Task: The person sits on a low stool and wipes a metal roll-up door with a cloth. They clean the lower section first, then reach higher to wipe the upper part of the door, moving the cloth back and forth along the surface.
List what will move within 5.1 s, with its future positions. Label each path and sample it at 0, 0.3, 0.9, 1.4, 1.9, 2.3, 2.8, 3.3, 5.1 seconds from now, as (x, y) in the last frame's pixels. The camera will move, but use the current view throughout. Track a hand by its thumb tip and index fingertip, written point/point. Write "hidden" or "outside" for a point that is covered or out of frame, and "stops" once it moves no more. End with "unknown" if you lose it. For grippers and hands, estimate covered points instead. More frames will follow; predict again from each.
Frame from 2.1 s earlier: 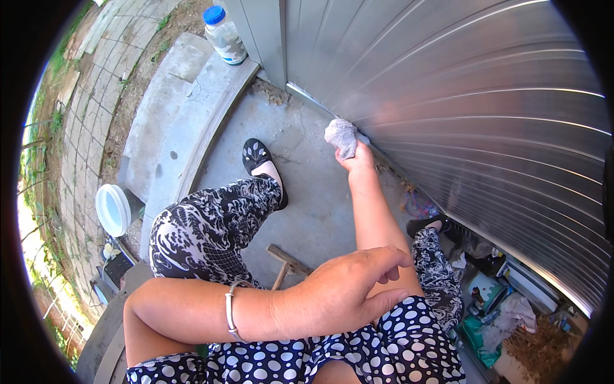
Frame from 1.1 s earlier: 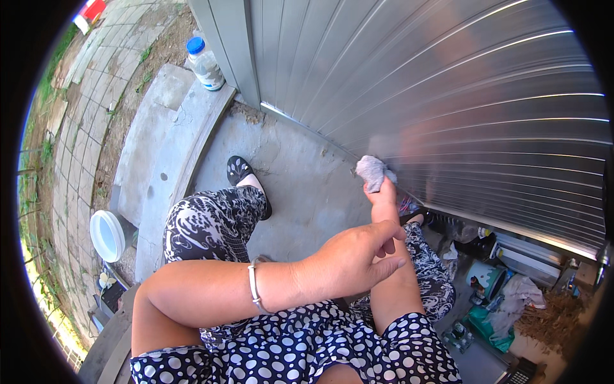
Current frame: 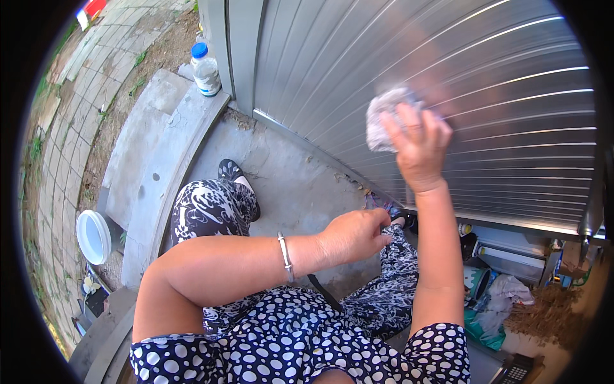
light gray cleaning cloth: (391, 117) (344, 152) (365, 138) (563, 78) (346, 129) (329, 149) (330, 133) (542, 38) (544, 34)
left hand: (386, 237)/(384, 223) (387, 252)/(386, 235) (386, 237)/(385, 222) (384, 236)/(381, 219) (378, 268)/(376, 251) (380, 275)/(377, 257) (382, 267)/(380, 250) (385, 245)/(382, 229) (375, 256)/(373, 240)
right hand: (411, 128)/(400, 111) (338, 165)/(334, 157) (367, 152)/(360, 140) (565, 98)/(571, 67) (340, 141)/(336, 133) (317, 163)/(315, 155) (331, 141)/(325, 129) (539, 44)/(548, 22) unknown

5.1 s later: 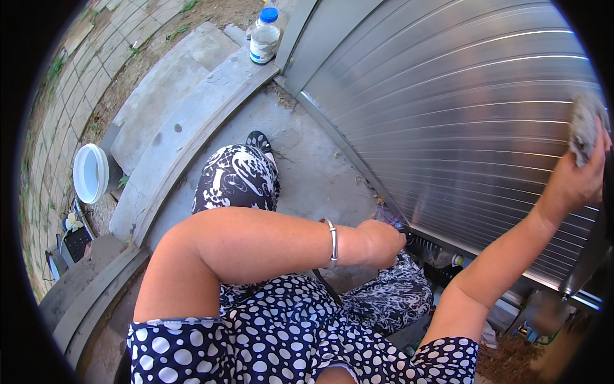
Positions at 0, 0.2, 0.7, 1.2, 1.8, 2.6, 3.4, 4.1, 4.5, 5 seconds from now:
light gray cleaning cloth: (585, 128) (496, 86) (365, 131) (343, 142) (570, 164) (368, 158) (482, 131) (371, 148) (353, 153) (376, 121)
left hand: (391, 263)/(391, 248) (386, 262)/(385, 248) (389, 274)/(385, 258) (380, 262)/(379, 249) (390, 255)/(393, 241) (373, 270)/(375, 263) (373, 254)/(376, 247) (366, 266)/(369, 259) (365, 266)/(366, 260) (358, 263)/(362, 255)
right hand: (583, 133)/(596, 119) (507, 107)/(499, 73) (356, 139)/(353, 129) (336, 150)/(335, 142) (568, 171)/(581, 158) (362, 161)/(362, 153) (487, 146)/(488, 119) (368, 153)/(367, 145) (346, 158)/(347, 151) (393, 132)/(380, 111)

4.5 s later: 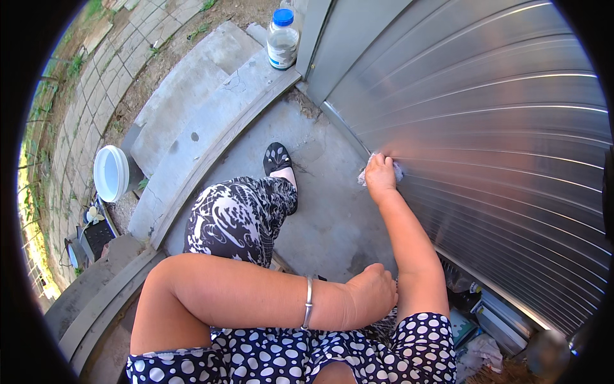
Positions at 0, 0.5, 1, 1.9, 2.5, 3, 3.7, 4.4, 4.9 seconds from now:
light gray cleaning cloth: (380, 170) (404, 148) hidden (370, 130) (372, 139) hidden (364, 89) (356, 133) (399, 152)
left hand: (373, 304)/(376, 297) (368, 298)/(374, 290) (373, 282)/(381, 273) (361, 304)/(366, 295) (371, 295)/(378, 284) (376, 281)/(387, 269) (367, 291)/(374, 278) (354, 281)/(357, 269) (366, 269)/(378, 253)
right hand: (373, 174)/(373, 167) (422, 162)/(409, 138) unknown

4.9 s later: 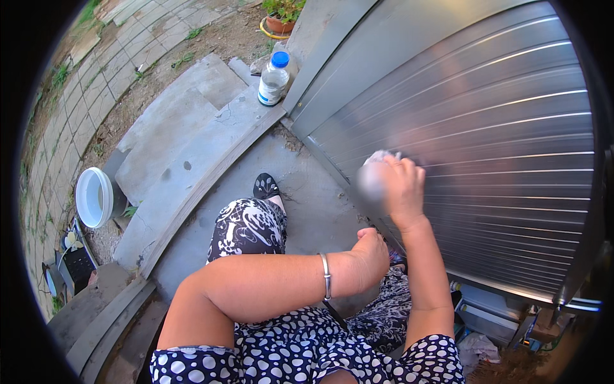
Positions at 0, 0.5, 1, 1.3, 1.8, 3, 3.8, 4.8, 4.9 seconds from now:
light gray cleaning cloth: (378, 174) (487, 111) (347, 166) (349, 175) (550, 162) (358, 189) (433, 130) (358, 188) (374, 187)
left hand: (362, 271)/(369, 257) (359, 267)/(364, 253) (354, 275)/(359, 260) (353, 276)/(357, 263) (359, 261)/(364, 250) (352, 281)/(355, 268) (352, 273)/(357, 260) (354, 288)/(357, 274) (355, 287)/(359, 272)
right hand: (390, 183)/(380, 164) (491, 127)/(493, 100) (347, 171)/(344, 162) (348, 179)/(345, 172) (548, 177)/(561, 153) (357, 195)/(354, 188) (448, 138)/(438, 120) (352, 196)/(349, 187) (374, 193)/(372, 183)

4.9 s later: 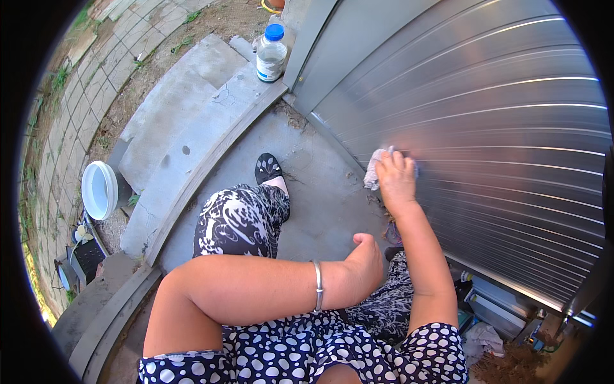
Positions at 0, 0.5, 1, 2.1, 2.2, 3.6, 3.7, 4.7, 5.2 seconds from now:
light gray cleaning cloth: (383, 167) (534, 181) (383, 170) (401, 243) (403, 242) (301, 127) (299, 125) (392, 222) (341, 164)
left hand: (357, 279)/(362, 262) (360, 270)/(366, 255) (358, 275)/(361, 258) (350, 279)/(353, 268) (349, 280)/(352, 269) (371, 243)/(380, 216) (372, 245)/(380, 218) (373, 276)/(378, 262) (377, 276)/(380, 259)
right hand: (383, 174)/(380, 162) (529, 190)/(544, 176) (379, 174)/(378, 164) (403, 237)/(403, 234) (407, 239)/(405, 236) (310, 130)/(305, 122) (306, 126)/(301, 118) (398, 223)/(396, 217) (348, 162)/(342, 154)

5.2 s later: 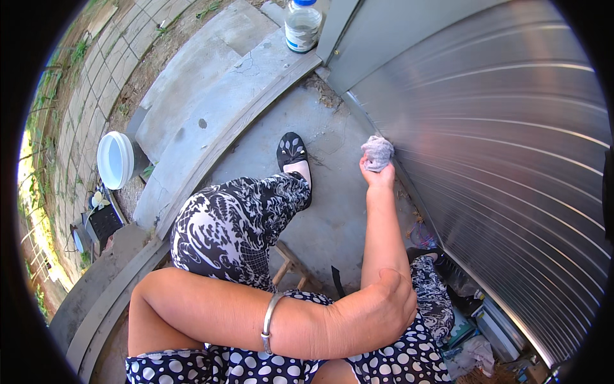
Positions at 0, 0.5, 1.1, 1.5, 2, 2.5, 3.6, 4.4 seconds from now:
light gray cleaning cloth: (377, 153) (340, 110) (390, 163) (467, 236) (463, 271) (593, 286) hidden (551, 350)
left hand: (389, 314)/(398, 296) (391, 305)/(390, 285) (392, 293)/(398, 281) (457, 262)/(459, 199) (463, 302)/(474, 254) unknown
right hand: (385, 151)/(380, 142) (346, 109)/(341, 102) (398, 161)/(393, 147) (473, 244)/(475, 219) (468, 268)/(476, 249) (492, 289)/(501, 259) (480, 289)/(487, 262) (471, 277)/(481, 259)

